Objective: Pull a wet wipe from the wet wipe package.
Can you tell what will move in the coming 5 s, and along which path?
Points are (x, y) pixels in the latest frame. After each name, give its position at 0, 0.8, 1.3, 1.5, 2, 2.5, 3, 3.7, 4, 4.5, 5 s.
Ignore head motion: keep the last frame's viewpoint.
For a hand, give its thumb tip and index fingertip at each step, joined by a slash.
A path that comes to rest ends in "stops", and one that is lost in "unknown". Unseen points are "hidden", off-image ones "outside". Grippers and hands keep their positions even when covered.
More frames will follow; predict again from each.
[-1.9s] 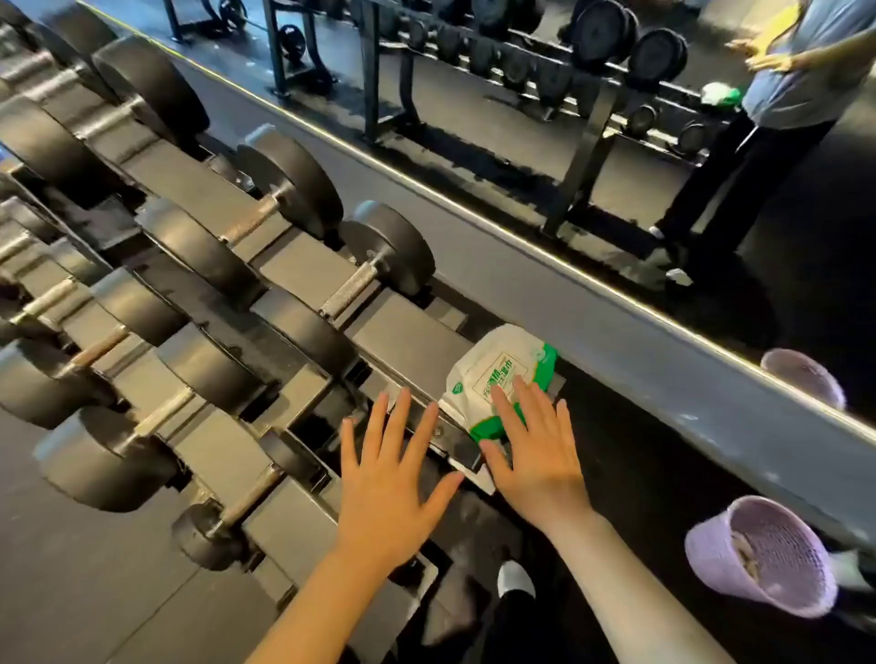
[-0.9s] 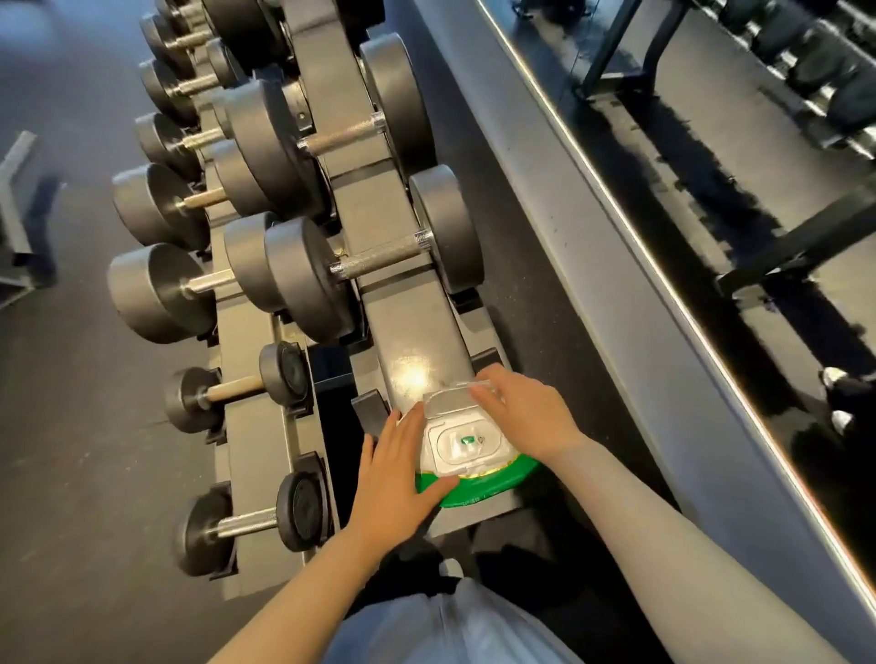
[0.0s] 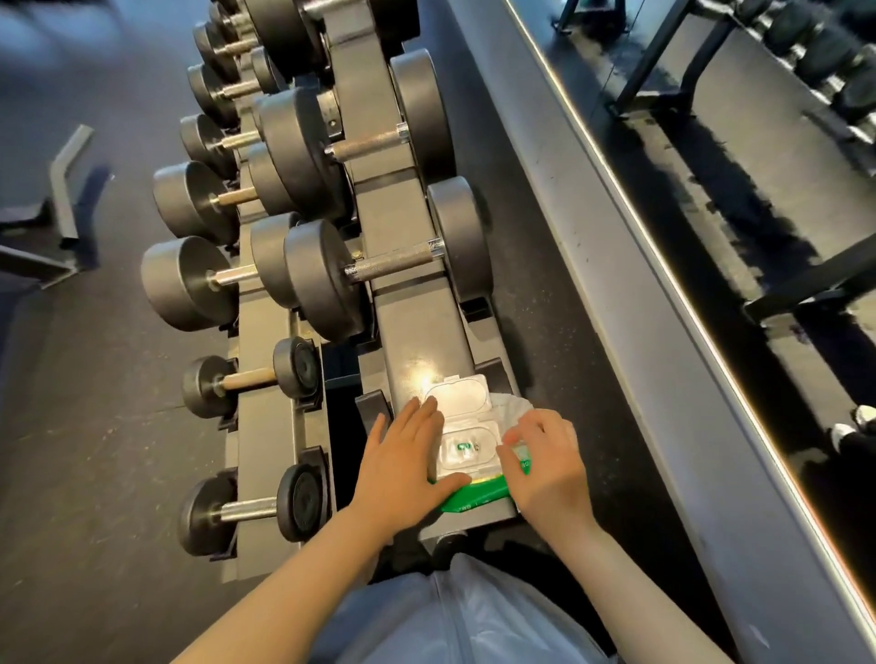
white wet wipe: hidden hidden hidden hidden hidden (471, 432) (499, 411) (526, 505) (535, 534) (555, 537) (555, 526)
left hand: (467, 473)/(442, 408) (459, 455)/(443, 456) (424, 455)/(427, 462) (424, 453)/(424, 456) (422, 445)/(425, 440) (421, 445)/(423, 450) (425, 442)/(423, 446) (455, 487)/(456, 467) (459, 488)/(464, 455) (468, 487)/(476, 463) (480, 486)/(489, 441)
right hand: (500, 448)/(507, 439) (457, 444)/(447, 447) (467, 441)/(461, 429) (462, 435)/(458, 423) (465, 442)/(462, 414) (488, 407)/(486, 412) (544, 344)/(548, 351) (510, 499)/(487, 455) (509, 476)/(487, 458) (521, 466)/(504, 448) (543, 449)/(527, 431)

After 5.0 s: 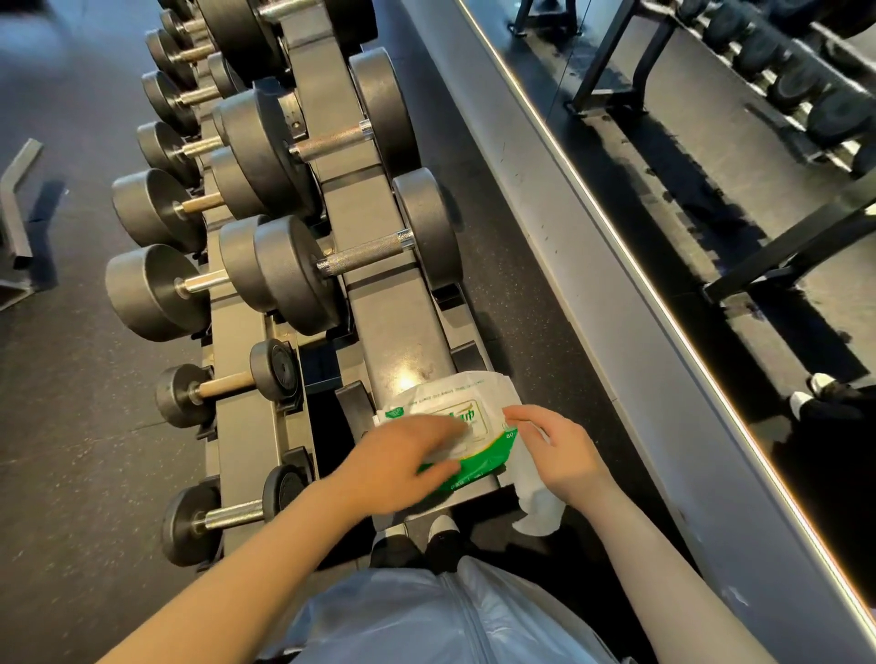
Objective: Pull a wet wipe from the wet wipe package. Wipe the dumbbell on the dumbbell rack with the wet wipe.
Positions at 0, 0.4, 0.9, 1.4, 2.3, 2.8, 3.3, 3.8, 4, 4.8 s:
white wet wipe: (535, 493) (528, 495) (480, 426) (266, 547) outside outside (68, 417) (55, 541) (162, 589) (231, 505)
small black dumbbell with thin plates: (234, 515) (234, 515) (234, 515) (234, 515) (234, 515) (234, 515) (234, 515) (234, 515) (234, 515) (252, 513)
left hand: (461, 460)/(467, 418) (467, 496)/(467, 446) (501, 439)/(488, 419) (239, 503)/(246, 520) outside outside (81, 377)/(90, 380) (121, 445)/(135, 444) (162, 485)/(202, 463) (175, 538)/(220, 508)
right hand: (519, 421)/(503, 407) (502, 430)/(490, 414) (478, 341)/(468, 320) (259, 558)/(265, 472) outside outside (60, 414)/(98, 412) (64, 555)/(67, 549) (161, 597)/(159, 592) (244, 504)/(259, 515)

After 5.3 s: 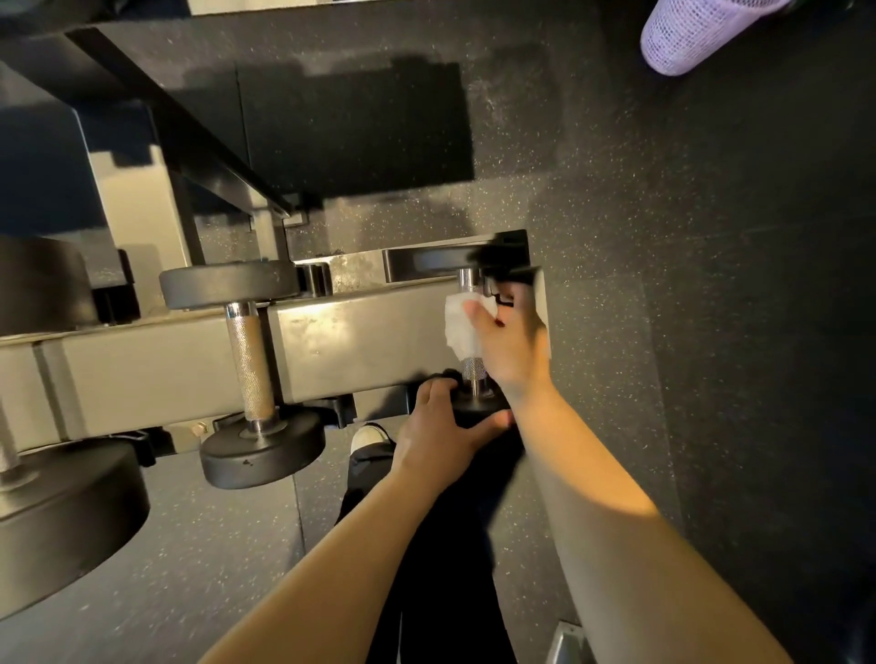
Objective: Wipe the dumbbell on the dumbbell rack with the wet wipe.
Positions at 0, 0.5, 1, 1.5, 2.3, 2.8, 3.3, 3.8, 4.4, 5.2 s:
white wet wipe: (467, 324) (471, 298) (476, 303) (476, 374) (471, 369) (465, 302) (476, 366) (467, 297) stops
left hand: (506, 409)/(452, 375) (504, 414)/(454, 380) (511, 412)/(453, 376) (511, 414)/(457, 386) (516, 416)/(457, 386) (504, 416)/(456, 387) (460, 433)/(447, 383) (421, 345)/(414, 293) (464, 272)/(449, 250) (448, 272)/(445, 244)
right hand: (473, 296)/(491, 289) (474, 290)/(488, 294) (478, 297)/(496, 290) (476, 385)/(496, 393) (472, 373)/(487, 371) (472, 268)/(484, 278) (473, 362)/(501, 375) (475, 285)/(488, 284) (478, 292)/(493, 302) (471, 289)/(480, 298)

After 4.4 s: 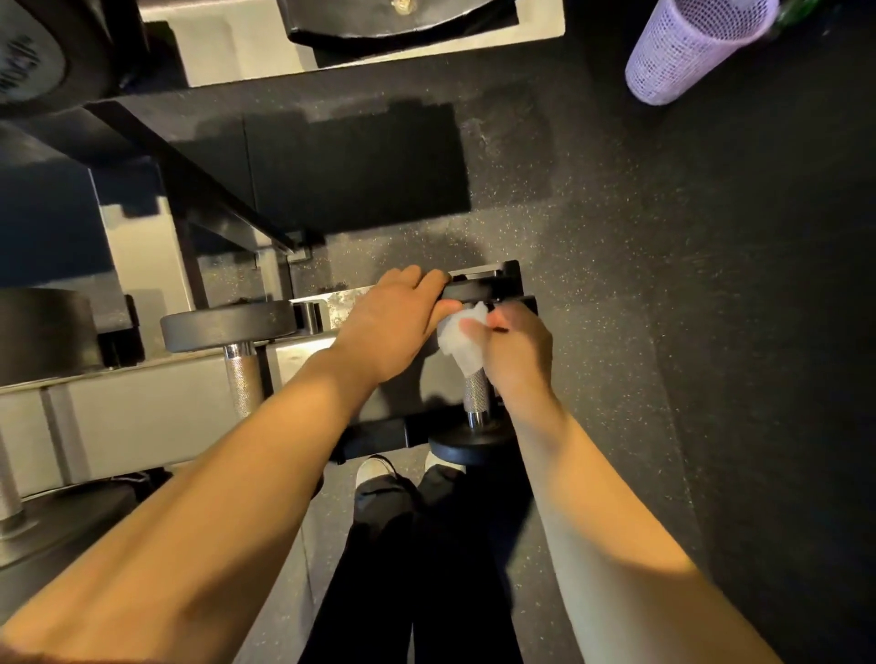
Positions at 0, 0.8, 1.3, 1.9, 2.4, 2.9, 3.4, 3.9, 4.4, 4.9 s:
white wet wipe: (464, 337) (458, 333) (467, 402) (498, 403) (465, 416) (475, 415) (460, 412) (475, 418) (461, 420) (467, 417)
small black dumbbell with thin plates: (474, 370) (467, 370) (472, 364) (472, 367) (455, 368) (471, 364) (469, 358) (471, 365) (459, 371) (465, 366)
left hand: (453, 304)/(439, 283) (437, 306)/(434, 278) (449, 299)/(441, 273) (450, 303)/(443, 279) (396, 395)/(401, 415) (433, 423)/(457, 429) (423, 413)/(462, 434) (453, 429)/(482, 428) (426, 422)/(471, 428) (455, 437)/(475, 436)
right hand: (469, 323)/(484, 332) (461, 320)/(471, 329) (471, 400)/(483, 403) (501, 413)/(506, 408) (460, 424)/(484, 419) (467, 419)/(495, 417) (450, 411)/(471, 409) (461, 421)/(496, 410) (453, 414)/(473, 421) (458, 408)/(478, 420)

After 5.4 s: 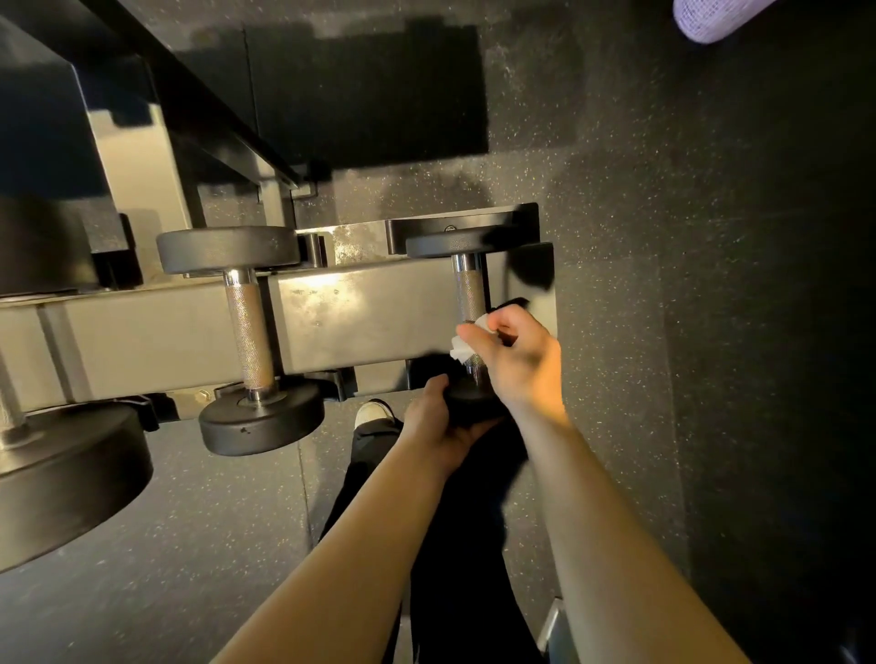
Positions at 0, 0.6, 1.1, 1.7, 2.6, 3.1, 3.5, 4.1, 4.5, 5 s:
white wet wipe: (471, 341) (472, 266) (472, 282) (475, 328) (474, 261) (487, 258) (476, 257) (488, 262) (461, 261) (448, 266)
left hand: (454, 375)/(477, 378) (410, 290)/(388, 262) (459, 243)/(463, 229) (458, 236)/(470, 226) (477, 230)/(496, 232) (434, 256)/(428, 231) (467, 249)/(436, 224) (442, 248)/(429, 226) (443, 256)/(414, 236) (426, 250)/(435, 200)
right hand: (463, 325)/(482, 334) (474, 266)/(483, 263) (478, 284)/(482, 285) (482, 316)/(488, 324) (479, 261)/(478, 261) (471, 260)/(492, 263) (466, 254)/(499, 252) (481, 262)/(493, 261) (450, 261)/(482, 253) (465, 252)/(477, 249)

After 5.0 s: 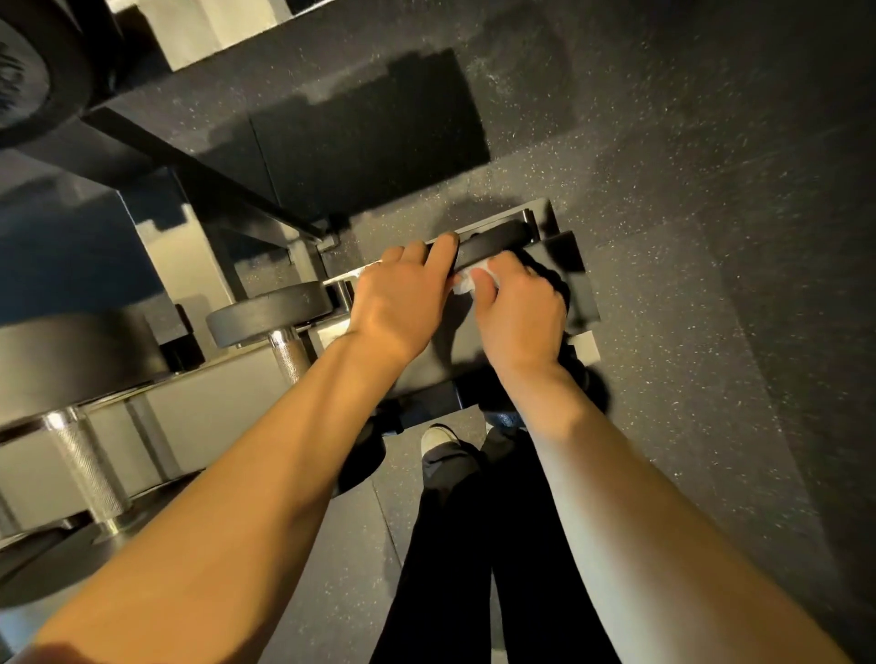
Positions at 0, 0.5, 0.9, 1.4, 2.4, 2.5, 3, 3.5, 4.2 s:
white wet wipe: (471, 279) (505, 359) (469, 302) (501, 372) (506, 358) (498, 332) (493, 315) (489, 275) (408, 413)
left hand: (446, 269)/(444, 220) (452, 267)/(446, 227) (452, 275)/(453, 226) (462, 261)/(470, 220) (504, 443)/(495, 403) (494, 457)/(490, 408) (499, 459)/(490, 421) (515, 415)/(490, 368) (430, 406)/(417, 405)
right hand: (484, 262)/(496, 256) (518, 348)/(520, 346) (463, 267)/(480, 272) (494, 382)/(515, 370) (514, 368)/(523, 365) (502, 339)/(511, 333) (503, 316)/(492, 313) (504, 269)/(510, 266) (422, 409)/(417, 411)

